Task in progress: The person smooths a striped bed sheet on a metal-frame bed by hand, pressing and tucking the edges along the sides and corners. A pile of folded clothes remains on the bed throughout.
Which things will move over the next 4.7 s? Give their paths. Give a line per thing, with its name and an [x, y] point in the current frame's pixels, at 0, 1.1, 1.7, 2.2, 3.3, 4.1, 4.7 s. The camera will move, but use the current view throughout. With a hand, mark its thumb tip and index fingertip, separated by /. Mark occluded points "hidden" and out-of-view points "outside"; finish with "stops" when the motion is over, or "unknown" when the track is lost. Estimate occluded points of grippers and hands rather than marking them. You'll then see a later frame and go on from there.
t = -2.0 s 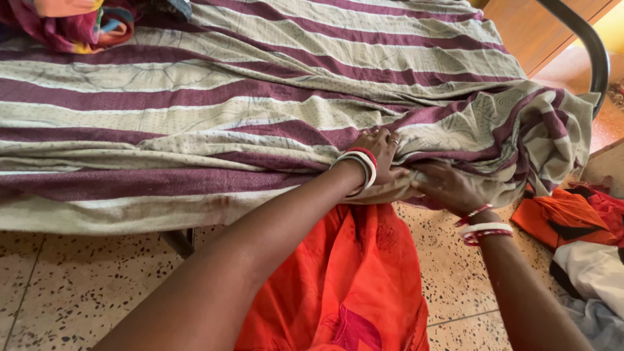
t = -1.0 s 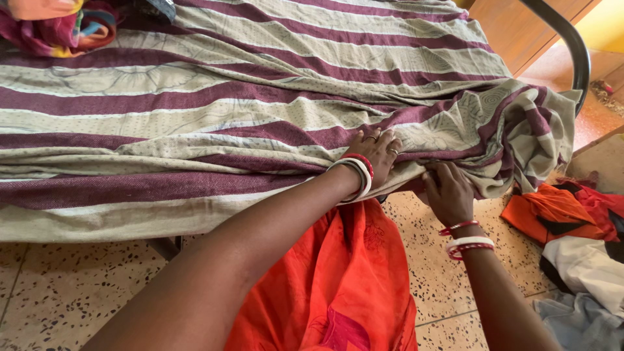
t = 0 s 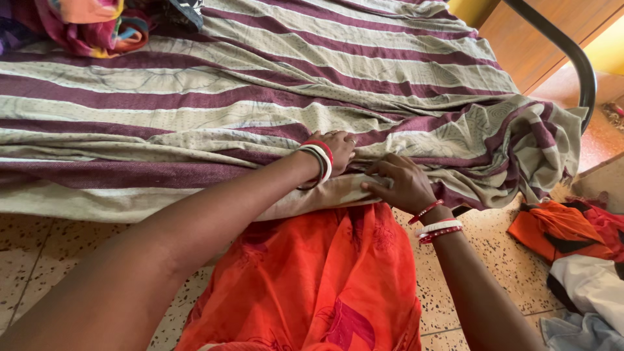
maroon and beige striped bed sheet: [288, 96] [269, 83] [265, 73] [265, 77] [251, 68] [232, 75] [222, 76]
left hand: [352, 155]/[352, 139] [343, 131]/[340, 126] [334, 135]/[337, 124] [335, 140]/[339, 126] [275, 158]/[282, 119] [217, 175]/[216, 154] [195, 171]/[191, 147]
right hand: [366, 187]/[373, 175] [335, 176]/[337, 163] [350, 175]/[351, 167] [350, 163]/[351, 161] [289, 164]/[296, 166] [237, 159]/[239, 146] [226, 169]/[226, 159]

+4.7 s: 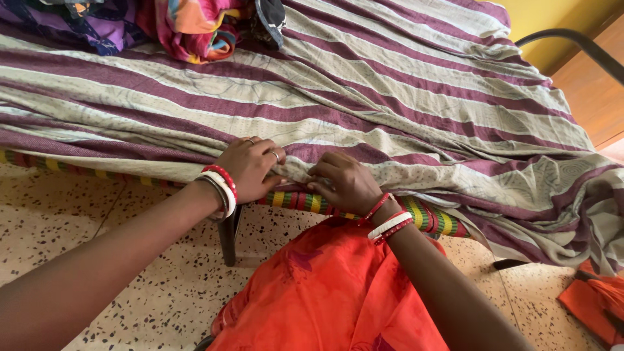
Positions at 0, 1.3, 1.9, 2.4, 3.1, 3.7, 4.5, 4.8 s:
left hand: [280, 182]/[281, 158] [265, 167]/[257, 165] [266, 170]/[262, 165] [265, 169]/[261, 166] [265, 178]/[265, 157] [240, 188]/[240, 181] [211, 175]/[204, 166] [215, 171]/[205, 168]
right hand: [312, 185]/[313, 176] [305, 192]/[305, 172] [310, 178]/[310, 172] [302, 184]/[302, 168] [291, 192]/[294, 177] [292, 194]/[290, 189] [285, 191]/[284, 177] [286, 195]/[285, 192]

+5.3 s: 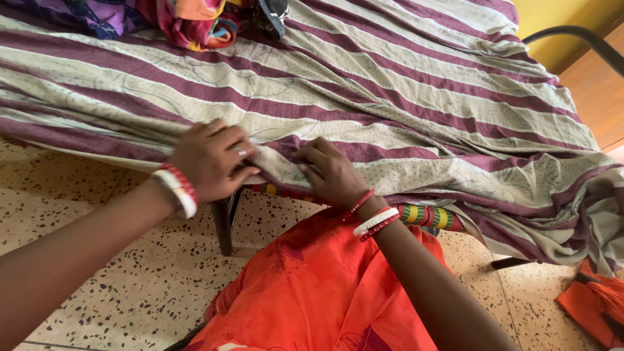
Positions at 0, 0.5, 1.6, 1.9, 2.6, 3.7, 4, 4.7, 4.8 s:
maroon and beige striped bed sheet: [327, 95] [327, 93] [358, 101] [361, 103] [365, 103] [355, 100] [360, 104] [363, 95] [363, 95]
left hand: [254, 172]/[245, 152] [348, 186]/[338, 168] [483, 199]/[488, 199] [488, 199]/[502, 184] [482, 201]/[484, 191] [501, 188]/[502, 183] [487, 198]/[496, 186] [508, 204]/[513, 183] [512, 201]/[514, 183]
right hand: [299, 167]/[295, 158] [352, 166]/[359, 144] [482, 227]/[492, 214] [499, 229]/[505, 228] [502, 224]/[509, 211] [479, 226]/[479, 217] [521, 216]/[521, 214] [545, 205]/[569, 203] [544, 203]/[567, 199]

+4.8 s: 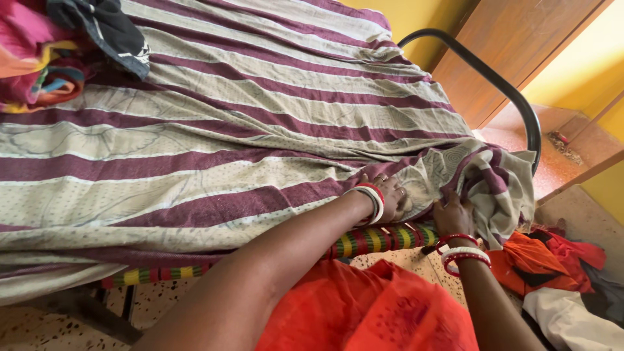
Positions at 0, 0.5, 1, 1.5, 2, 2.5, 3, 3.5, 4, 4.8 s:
maroon and beige striped bed sheet: [229, 132] [242, 133] [243, 131] [259, 127] [273, 128] [270, 127] [273, 123] [281, 126] [273, 127] [272, 131]
left hand: [403, 214]/[402, 190] [411, 205]/[417, 194] [421, 200]/[425, 189] [455, 194]/[449, 176] [466, 198]/[459, 180] [471, 198]/[457, 179] [468, 200]/[454, 177] [466, 197]/[456, 180] [459, 189]/[456, 185] [461, 185]/[460, 180]
right hand: [434, 200]/[452, 189] [446, 200]/[458, 185] [466, 185]/[478, 172] [487, 180]/[492, 170] [490, 184]/[523, 194] [529, 188]/[533, 198] [520, 195]/[533, 193] [511, 193]/[526, 199] [484, 195]/[491, 214] [501, 213]/[520, 211]

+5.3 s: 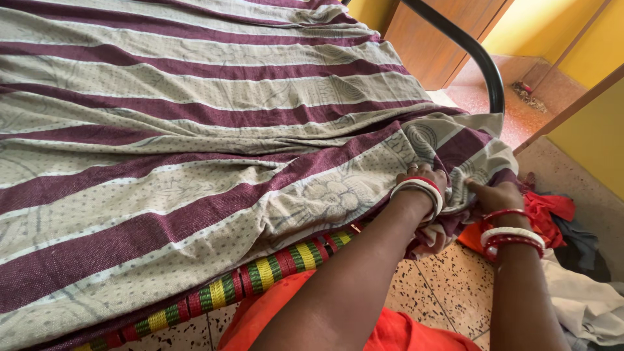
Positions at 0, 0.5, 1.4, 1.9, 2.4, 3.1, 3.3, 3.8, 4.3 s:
maroon and beige striped bed sheet: [200, 125] [201, 125] [210, 127] [205, 128] [208, 130] [209, 131] [211, 128] [214, 133] [209, 130]
left hand: [439, 203]/[435, 179] [444, 193]/[433, 177] [441, 198]/[441, 178] [455, 183]/[439, 162] [440, 174]/[423, 147] [429, 151]/[420, 139] [428, 148]/[421, 139] [428, 140]/[420, 137] [427, 133]/[418, 132]
right hand: [467, 182]/[478, 204] [476, 189]/[483, 204] [478, 182]/[490, 199] [477, 160]/[474, 160] [476, 138]/[463, 128] [458, 211]/[457, 184] [458, 207]/[456, 194] [462, 172]/[461, 167] [454, 185]/[475, 192]

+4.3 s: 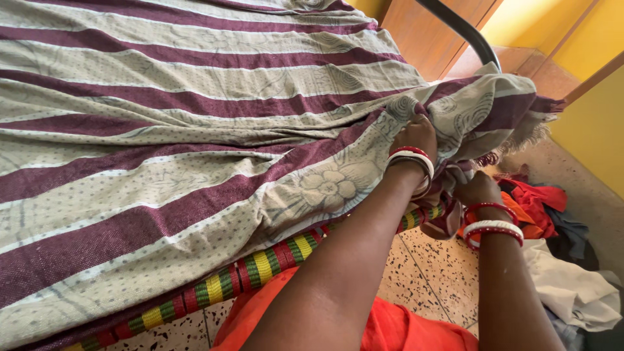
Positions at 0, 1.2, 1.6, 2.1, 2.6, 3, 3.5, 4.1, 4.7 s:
left hand: [425, 121]/[415, 119] [424, 129]/[417, 126] [428, 133]/[418, 126] [427, 135]/[420, 130] [435, 138]/[427, 128] [436, 137]/[427, 124] [436, 134]/[426, 124] [435, 135]/[425, 125] [443, 134]/[436, 119]
right hand: [450, 175]/[471, 183] [444, 188]/[457, 188] [455, 175]/[450, 176] [459, 151]/[447, 152] [444, 153]/[435, 148] [450, 179]/[460, 174] [421, 183]/[435, 167] [447, 178]/[446, 174] [446, 153]/[437, 151]

